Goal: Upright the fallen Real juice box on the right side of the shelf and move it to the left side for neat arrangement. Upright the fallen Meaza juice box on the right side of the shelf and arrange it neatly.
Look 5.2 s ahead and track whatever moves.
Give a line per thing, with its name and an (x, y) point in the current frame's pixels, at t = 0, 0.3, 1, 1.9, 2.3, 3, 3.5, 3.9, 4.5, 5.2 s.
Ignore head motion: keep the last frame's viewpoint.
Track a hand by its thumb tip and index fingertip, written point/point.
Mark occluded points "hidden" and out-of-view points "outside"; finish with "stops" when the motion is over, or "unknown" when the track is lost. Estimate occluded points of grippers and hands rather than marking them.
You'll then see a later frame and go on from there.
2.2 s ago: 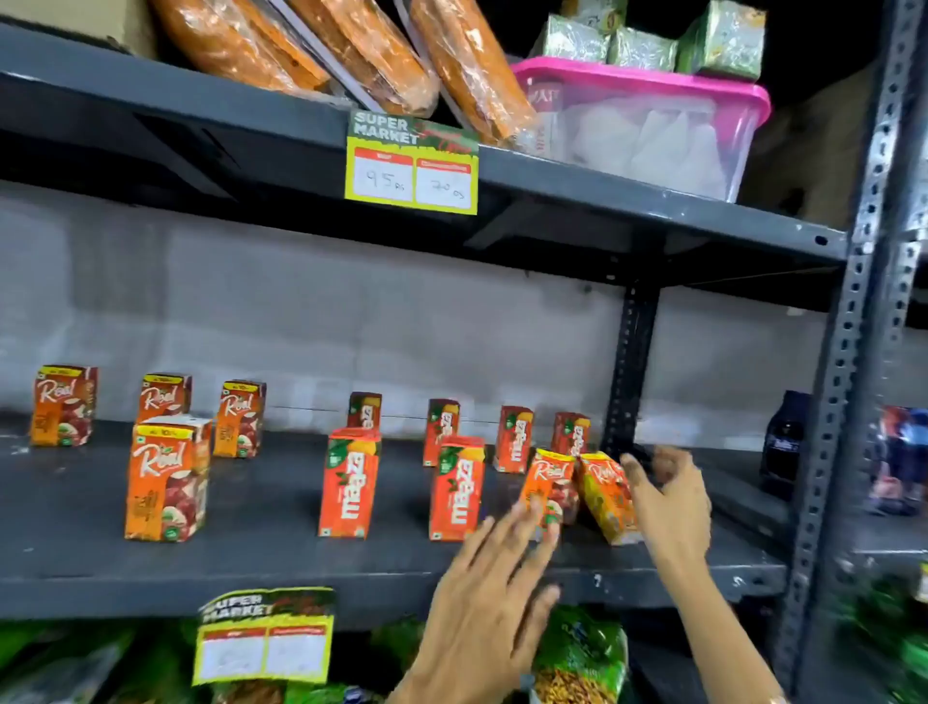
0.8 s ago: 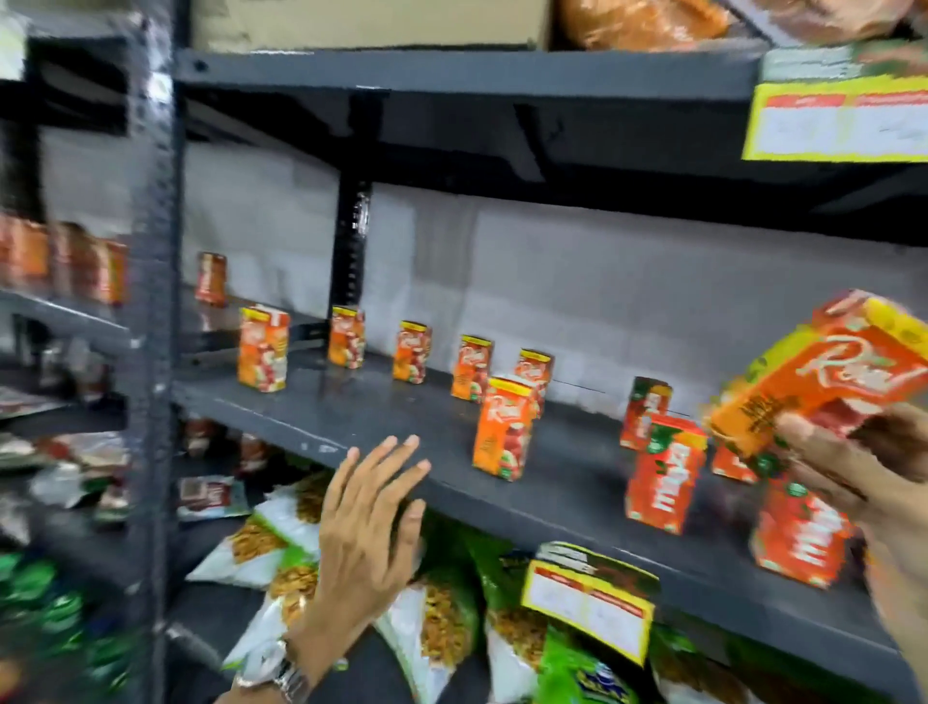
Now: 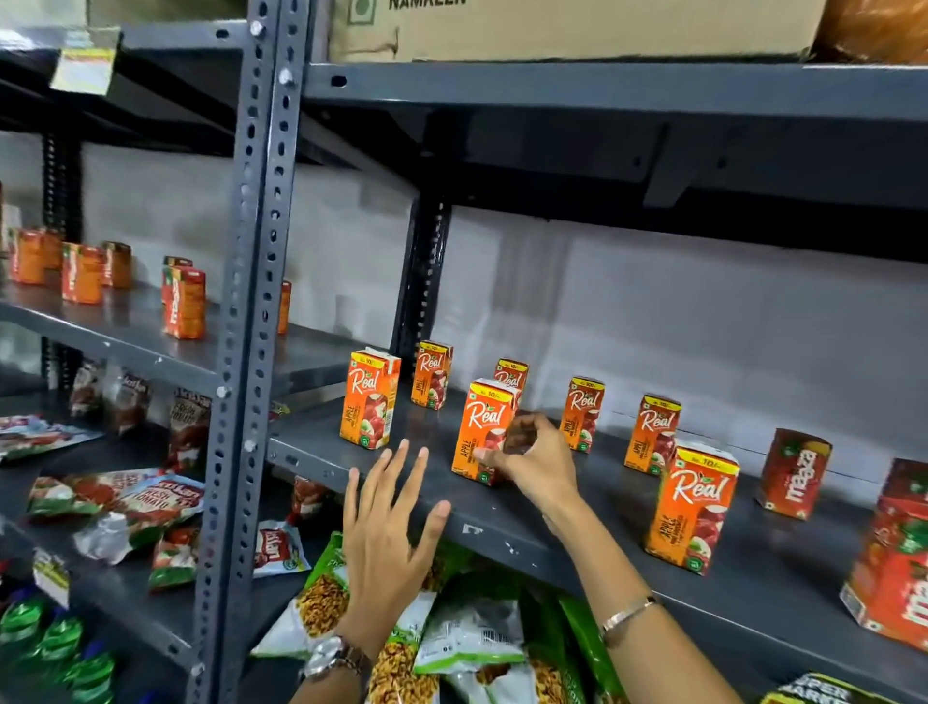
orange Real juice box: hidden hidden outside outside (923, 388) (565, 460) (552, 456) stops
left hand: (441, 494)/(424, 446) (441, 491)/(412, 437) outside outside (619, 549)/(593, 509) (513, 522)/(511, 501) (517, 530)/(516, 495) outside outside outside
right hand: (467, 451)/(504, 425) (492, 443)/(537, 405) outside outside (909, 405)/outside (562, 466)/(591, 443) (597, 486)/(645, 435) outside outside outside

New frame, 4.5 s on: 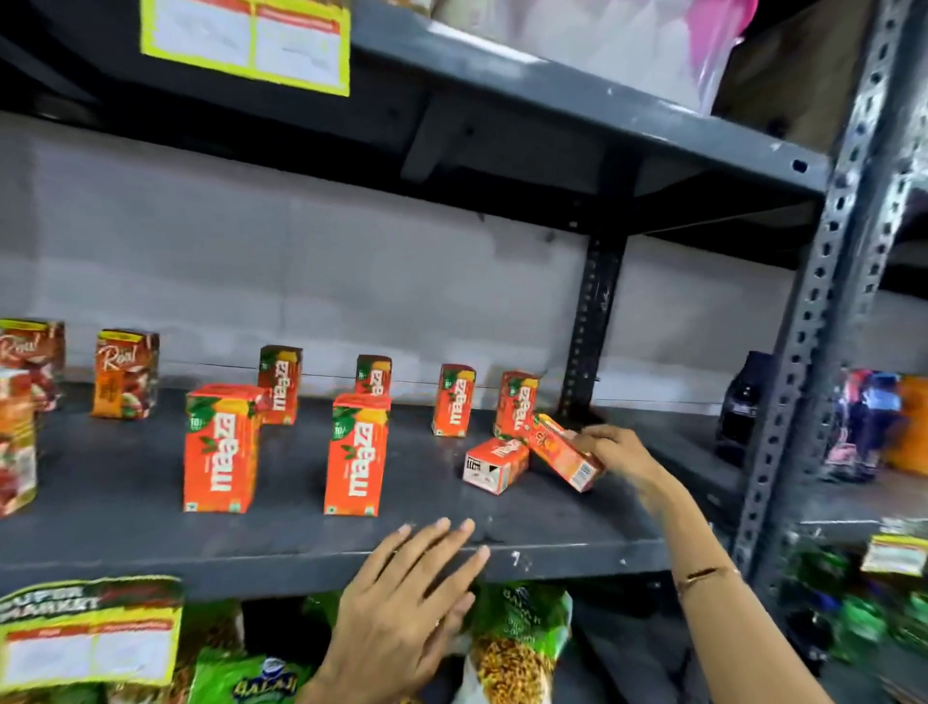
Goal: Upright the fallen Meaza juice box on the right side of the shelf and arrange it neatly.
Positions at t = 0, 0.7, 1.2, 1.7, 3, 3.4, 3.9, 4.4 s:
red-orange Maaza juice box: (561, 451) (553, 429) (445, 455) (446, 460) (446, 460) (446, 460) (464, 456) (474, 453)
red-orange Maaza juice box: (496, 464) (496, 464) (496, 464) (496, 464) (533, 462) (535, 464) (544, 459) (557, 458)
left hand: (464, 596)/(484, 547) (440, 581)/(453, 532) (397, 582)/(410, 534) (395, 581)/(410, 541) (396, 578)/(409, 542) (453, 505)/(403, 432) (473, 489)/(434, 443) (485, 488)/(448, 441)
right hand: (565, 438)/(569, 444) (546, 436)/(554, 412) (435, 462)/(461, 429) (512, 433)/(540, 413) (526, 510)/(549, 411) (536, 506)/(559, 423) (542, 492)/(552, 443) (556, 491)/(564, 443)

